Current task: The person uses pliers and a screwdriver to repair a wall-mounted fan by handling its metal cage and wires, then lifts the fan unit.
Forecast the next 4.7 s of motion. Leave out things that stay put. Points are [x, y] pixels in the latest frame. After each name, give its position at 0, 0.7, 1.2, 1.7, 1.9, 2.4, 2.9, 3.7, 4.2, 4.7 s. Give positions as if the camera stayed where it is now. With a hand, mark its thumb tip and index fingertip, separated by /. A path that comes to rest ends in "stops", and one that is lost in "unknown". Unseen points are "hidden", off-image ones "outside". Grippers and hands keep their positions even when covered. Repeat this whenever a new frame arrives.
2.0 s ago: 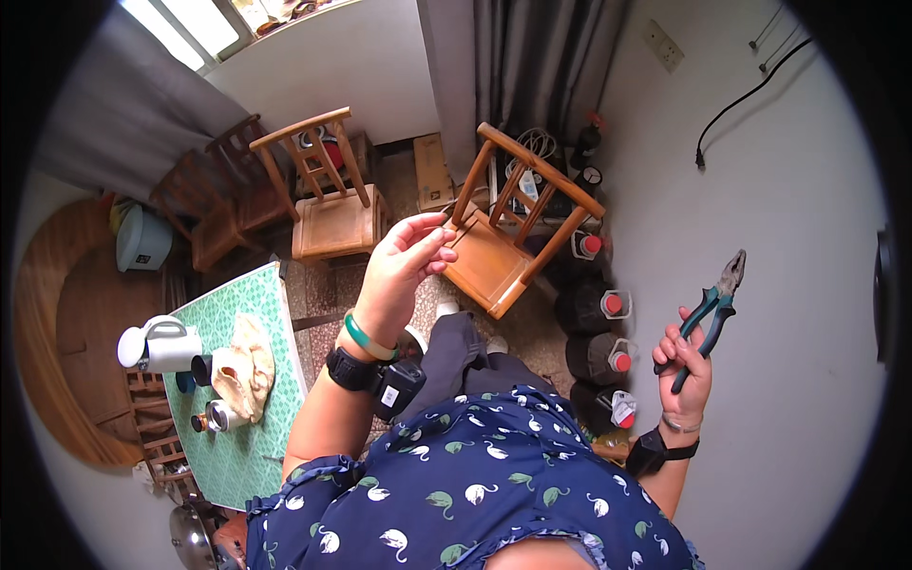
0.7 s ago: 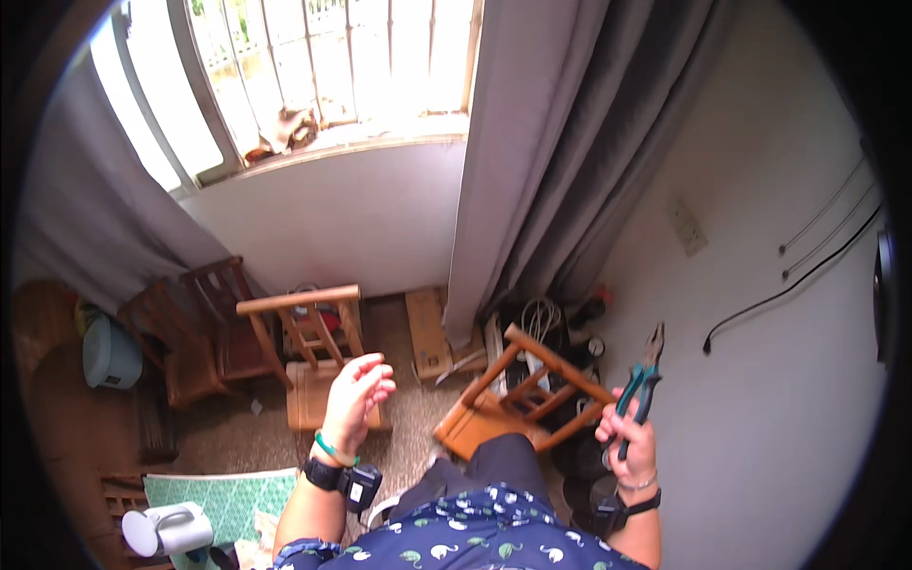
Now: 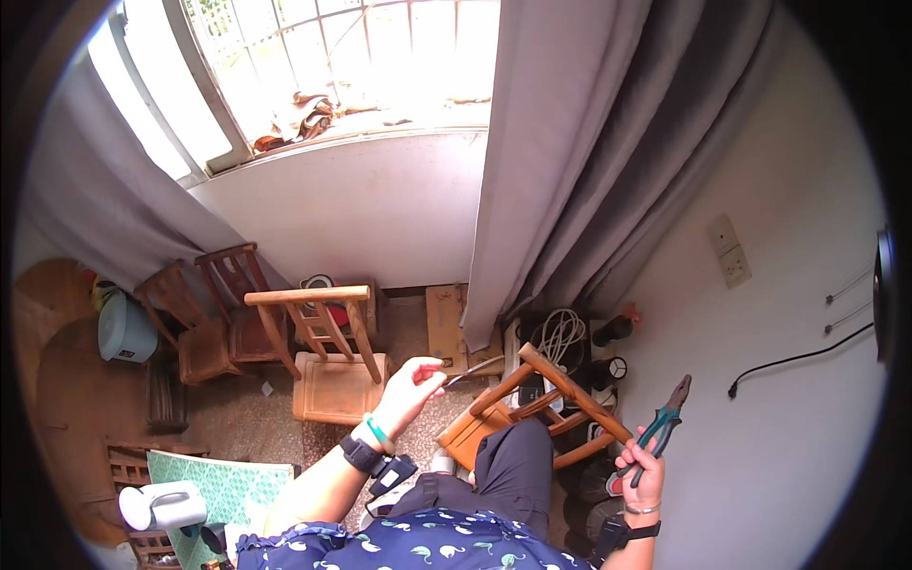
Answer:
teal-handled pliers: [665, 418] [797, 417] [709, 386] [746, 300] [741, 299] [765, 285] [804, 272] [847, 190] hidden hidden
gray-purple curtain with leaf pattern: [591, 164] [591, 164] [591, 164] [675, 36] [676, 25] [670, 12] [687, 5] hidden hidden hidden
left hand: [442, 376]/[439, 362] [346, 376]/[346, 360] [489, 163]/[446, 129] [650, 63]/[593, 1] [631, 68]/[622, 22] [600, 64]/[598, 39] [578, 57]/[571, 53] unknown
right hand: [636, 446]/[641, 427] [760, 449]/[768, 422] [687, 434]/[690, 405] [736, 350]/[725, 331] [734, 350]/[722, 336] [749, 335]/[732, 318] [791, 323]/[771, 297] [840, 257]/[851, 183] unknown

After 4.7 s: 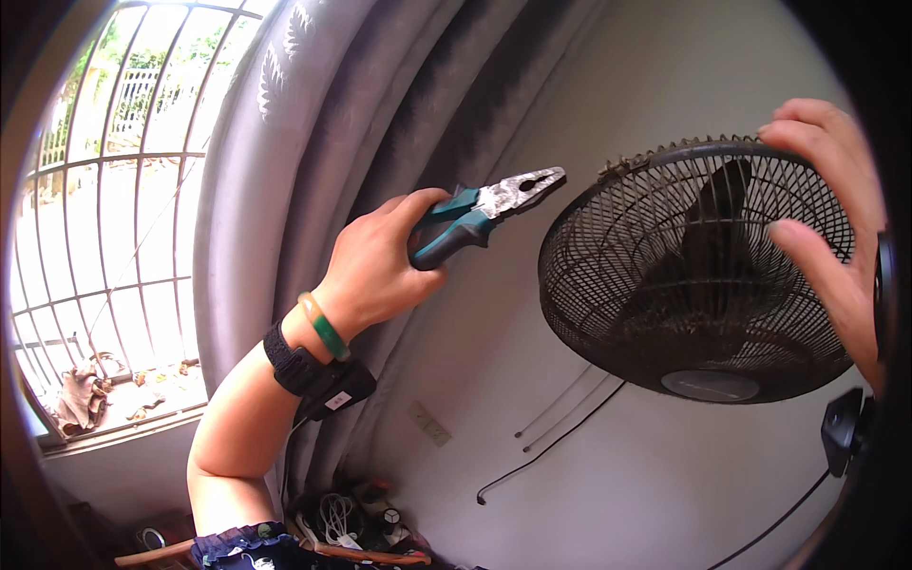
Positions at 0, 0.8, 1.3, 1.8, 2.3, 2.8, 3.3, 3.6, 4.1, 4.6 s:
teal-handled pliers: [472, 215] [481, 265] [569, 365] [553, 338] [534, 290] [498, 204] [512, 207] [520, 214] [508, 201] [514, 202]
left hand: [432, 262]/[441, 199] [507, 349]/[484, 271] [561, 427]/[532, 324] [535, 414]/[501, 343] [510, 345]/[503, 310] [485, 251]/[483, 235] [495, 253]/[500, 240] [486, 270]/[509, 240] [480, 263]/[497, 224] [480, 261]/[504, 215]
right hand: [800, 230]/[788, 138] [726, 356]/[708, 320] [572, 365]/[562, 386] [560, 313]/[545, 346] [542, 265]/[519, 299] [820, 255]/[813, 196] [813, 247]/[808, 190] stops

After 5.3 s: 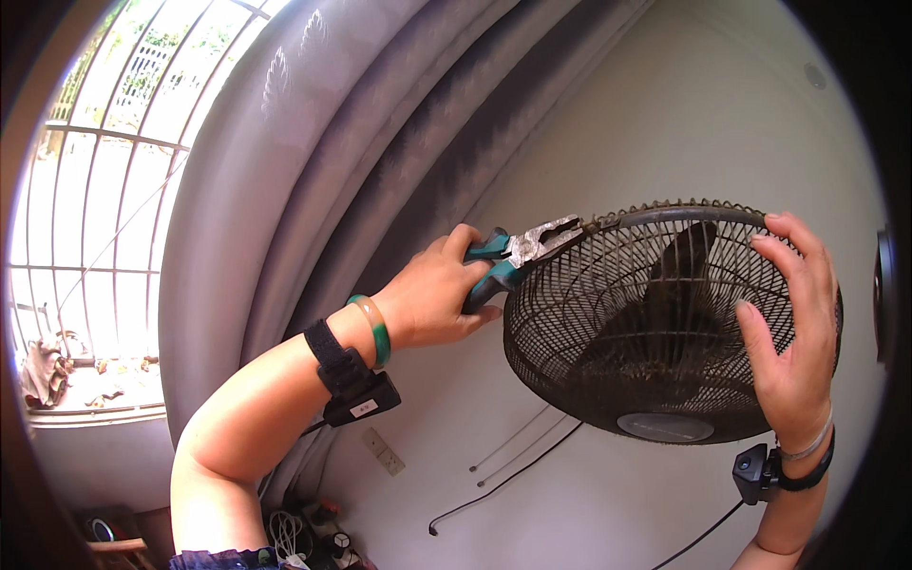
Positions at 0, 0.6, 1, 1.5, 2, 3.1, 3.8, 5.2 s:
teal-handled pliers: [499, 261] [499, 262] [487, 262] [496, 258] [499, 261] [486, 263] [486, 302] [478, 321]
left hand: [482, 319]/[485, 278] [476, 301]/[477, 238] [465, 297]/[481, 238] [459, 302]/[477, 232] [466, 308]/[485, 239] [464, 305]/[469, 264] [460, 354]/[475, 318] [449, 360]/[461, 327]
right hand: [761, 309]/[765, 247] [751, 310]/[768, 220] [748, 315]/[766, 223] [750, 317]/[769, 224] [744, 318]/[767, 228] [722, 356]/[768, 216] [720, 369]/[762, 271] [516, 364]/[539, 286]

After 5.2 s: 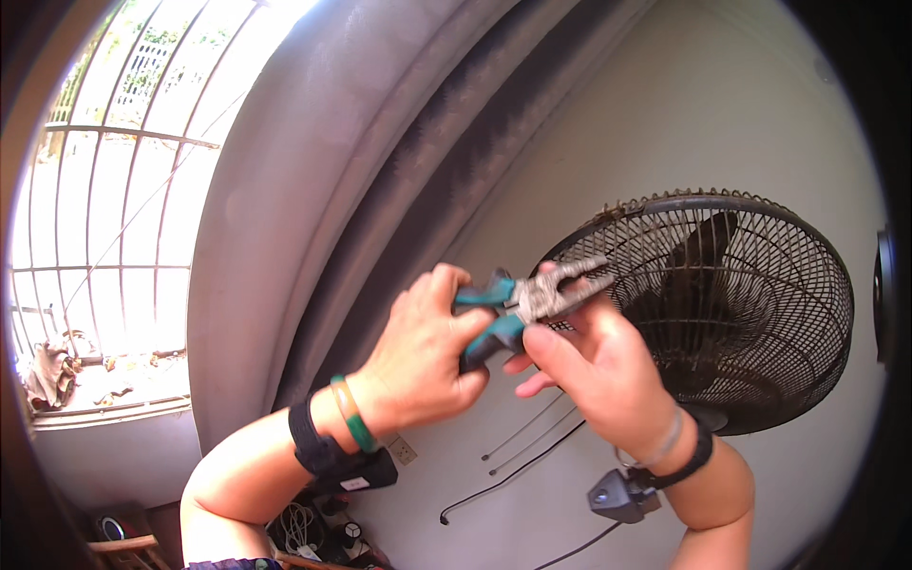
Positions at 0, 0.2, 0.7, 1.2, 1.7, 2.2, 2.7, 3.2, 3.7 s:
teal-handled pliers: [502, 311] [485, 244] [512, 244] [517, 238] [514, 242] [508, 244] [510, 245] [509, 239] [502, 241]
left hand: [470, 352]/[482, 316] [452, 295]/[472, 271] [476, 288]/[495, 271] [475, 293]/[499, 278] [475, 303]/[496, 280] [478, 297]/[490, 282] [499, 310]/[484, 274] [493, 292]/[491, 244] [464, 281]/[484, 245]
right hand: [546, 357]/[566, 275] [750, 357]/[792, 238] [811, 262]/[819, 214] [809, 267]/[818, 216] [807, 271]/[817, 219] unknown

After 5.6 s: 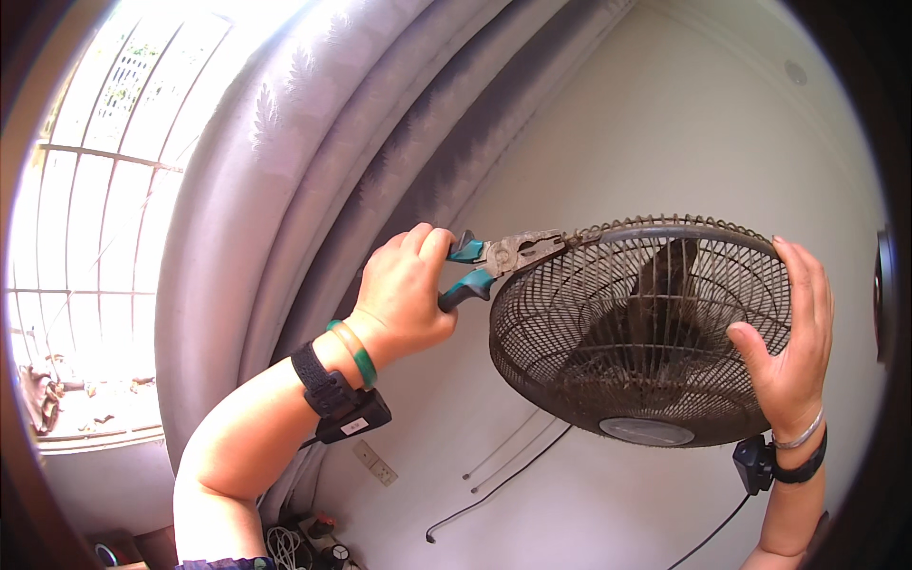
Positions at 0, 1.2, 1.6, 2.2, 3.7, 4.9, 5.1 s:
teal-handled pliers: [472, 266] [486, 275] [495, 277] hidden [492, 282] [498, 449] [497, 439]
left hand: [444, 296]/[452, 251] [455, 313]/[474, 261] [462, 316]/[487, 261] unknown

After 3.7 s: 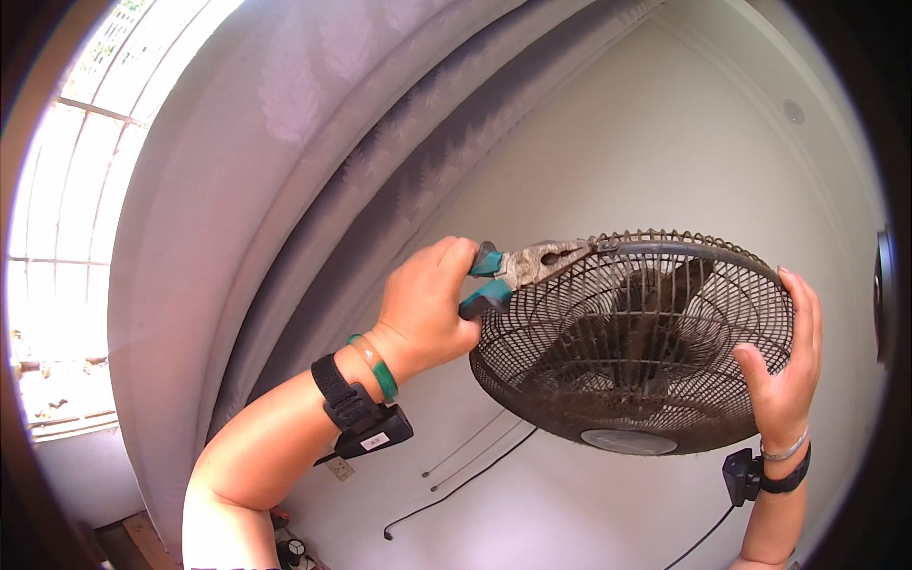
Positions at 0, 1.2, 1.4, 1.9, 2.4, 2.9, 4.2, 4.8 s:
teal-handled pliers: [492, 278] [485, 457] [487, 447] [478, 436] [417, 264] [461, 256] [490, 273] [483, 266]
left hand: [462, 311]/[476, 270] [481, 492]/[468, 422] [484, 489]/[469, 417] [440, 470]/[446, 437] [391, 322]/[405, 293] [466, 319]/[456, 295] [478, 326]/[470, 318] [465, 316]/[462, 305]
right hand: [736, 347]/[787, 275] [491, 459]/[479, 452] [492, 450]/[480, 461] [491, 454]/[476, 436] [821, 401]/[841, 333] [792, 334]/[800, 287] [788, 341]/[803, 290] [785, 339]/[801, 291]

